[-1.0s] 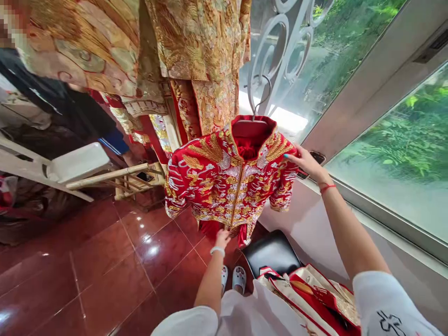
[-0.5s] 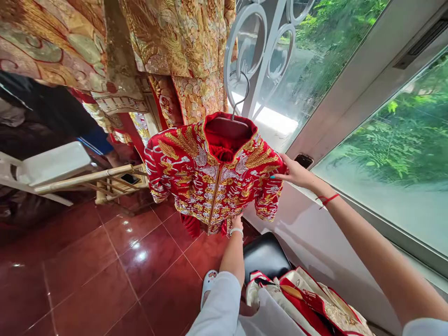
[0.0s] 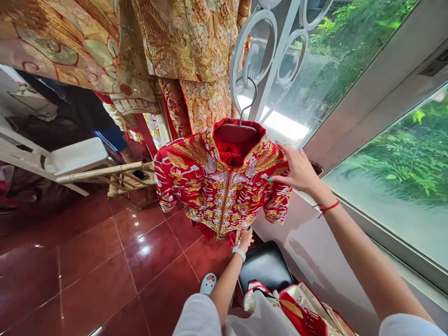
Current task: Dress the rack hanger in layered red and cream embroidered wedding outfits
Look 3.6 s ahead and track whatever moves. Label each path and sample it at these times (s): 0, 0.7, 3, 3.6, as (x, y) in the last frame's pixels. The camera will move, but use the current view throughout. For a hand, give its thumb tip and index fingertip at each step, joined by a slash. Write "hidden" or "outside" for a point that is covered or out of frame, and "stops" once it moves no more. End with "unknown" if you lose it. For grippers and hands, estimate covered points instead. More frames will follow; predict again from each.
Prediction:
wooden hanger with black arms: hidden hidden (296, 287) (263, 262)
right hand: (273, 170)/(275, 145) (253, 192)/(245, 179) (321, 319)/(313, 309) (304, 299)/(300, 263)

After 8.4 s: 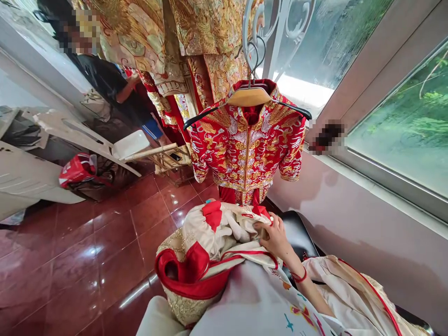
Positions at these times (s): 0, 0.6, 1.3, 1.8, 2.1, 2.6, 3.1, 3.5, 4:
cream embroidered skirt with red trim: (210, 252) (243, 229) (255, 218) (260, 216) (249, 210) (254, 226) (258, 230) (266, 230) (265, 232)
right hand: (263, 240)/(255, 228) (297, 193)/(302, 173) (258, 188)/(259, 182) (273, 189)/(276, 189) (280, 195)/(283, 199) (283, 224)/(275, 227) (296, 227)/(288, 231) (290, 219)/(282, 223) (283, 218)/(280, 225)

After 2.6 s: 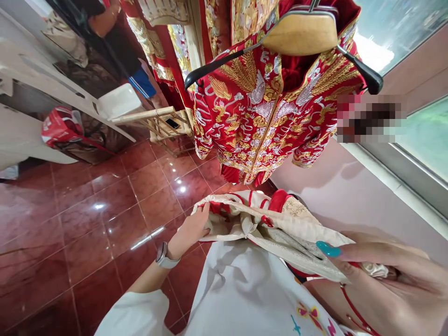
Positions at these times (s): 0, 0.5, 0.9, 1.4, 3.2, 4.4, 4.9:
wooden hanger with black arms: (300, 35) (300, 35) (300, 35) (300, 35) (299, 35) (301, 44) (304, 41)
cream embroidered skirt with red trim: (270, 227) (276, 234) (283, 232) (280, 233) (254, 177) (259, 155) (251, 150)
left hand: (205, 229)/(211, 205) (199, 236)/(211, 208) (226, 240)/(234, 238) (223, 221)/(233, 217) (191, 129)/(199, 113) (223, 78)/(220, 68) unknown
right hand: (330, 254)/(328, 267) (353, 264)/(347, 273) (338, 245)/(334, 255) (329, 242)/(331, 258) (325, 102)/(358, 73) (333, 108)/(364, 82) (338, 111)/(354, 83)

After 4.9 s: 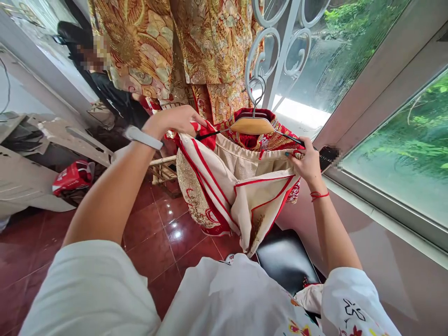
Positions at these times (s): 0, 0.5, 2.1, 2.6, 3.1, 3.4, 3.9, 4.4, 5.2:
cream embroidered skirt with red trim: (234, 187) (236, 187) (237, 190) (236, 192) (232, 185) (234, 183) (247, 186) (260, 186) (248, 181)
right hand: (288, 156)/(292, 140) (289, 154)/(294, 137) (278, 159)/(287, 141) (277, 157)/(286, 143) (284, 151)/(294, 136) (290, 151)/(298, 134) (298, 156)/(314, 129) (335, 135)/(332, 114) (316, 145)/(299, 138)

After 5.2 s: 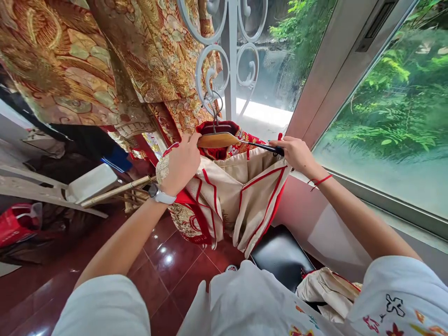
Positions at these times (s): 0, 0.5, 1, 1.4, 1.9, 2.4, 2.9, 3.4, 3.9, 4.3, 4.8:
cream embroidered skirt with red trim: (227, 196) (227, 195) (219, 194) (210, 189) (214, 188) (219, 187) stops
left hand: (197, 148)/(200, 136) (255, 158)/(267, 148) (251, 157)/(261, 150) unknown
right hand: (284, 148)/(268, 144) (282, 142)/(272, 131) (258, 121)/(254, 100) (230, 145)/(223, 120) (246, 182)/(249, 167) (241, 197)/(246, 192) (239, 210)/(241, 211) (232, 224)/(233, 218) (227, 226)/(227, 226) (227, 223)/(229, 227) (230, 228)/(231, 233)

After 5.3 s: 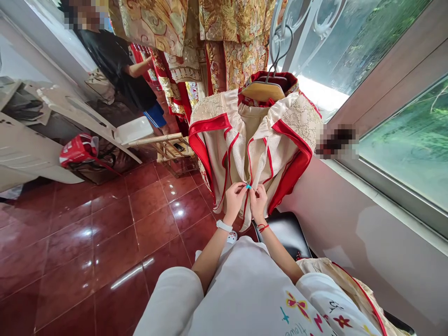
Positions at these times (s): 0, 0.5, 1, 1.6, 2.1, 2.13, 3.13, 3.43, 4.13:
cream embroidered skirt with red trim: (251, 149) (251, 149) (251, 150) (251, 151) (253, 154) (253, 154) (257, 159) (258, 160) (255, 157)
left hand: (247, 187)/(248, 187) (247, 187)/(247, 188) (247, 186)/(245, 193) (248, 171)/(245, 176) (251, 124)/(246, 134) (253, 123)/(247, 133) (247, 126)/(246, 131) (231, 113)/(236, 96) (219, 110)/(214, 108)
right hand: (252, 187)/(252, 195) (252, 187)/(253, 196) (251, 189)/(253, 196) (251, 187)/(247, 190) (250, 186)/(246, 190) (250, 186)/(246, 190) (317, 158)/(320, 155) (311, 152)/(329, 129) (319, 147)/(319, 124)

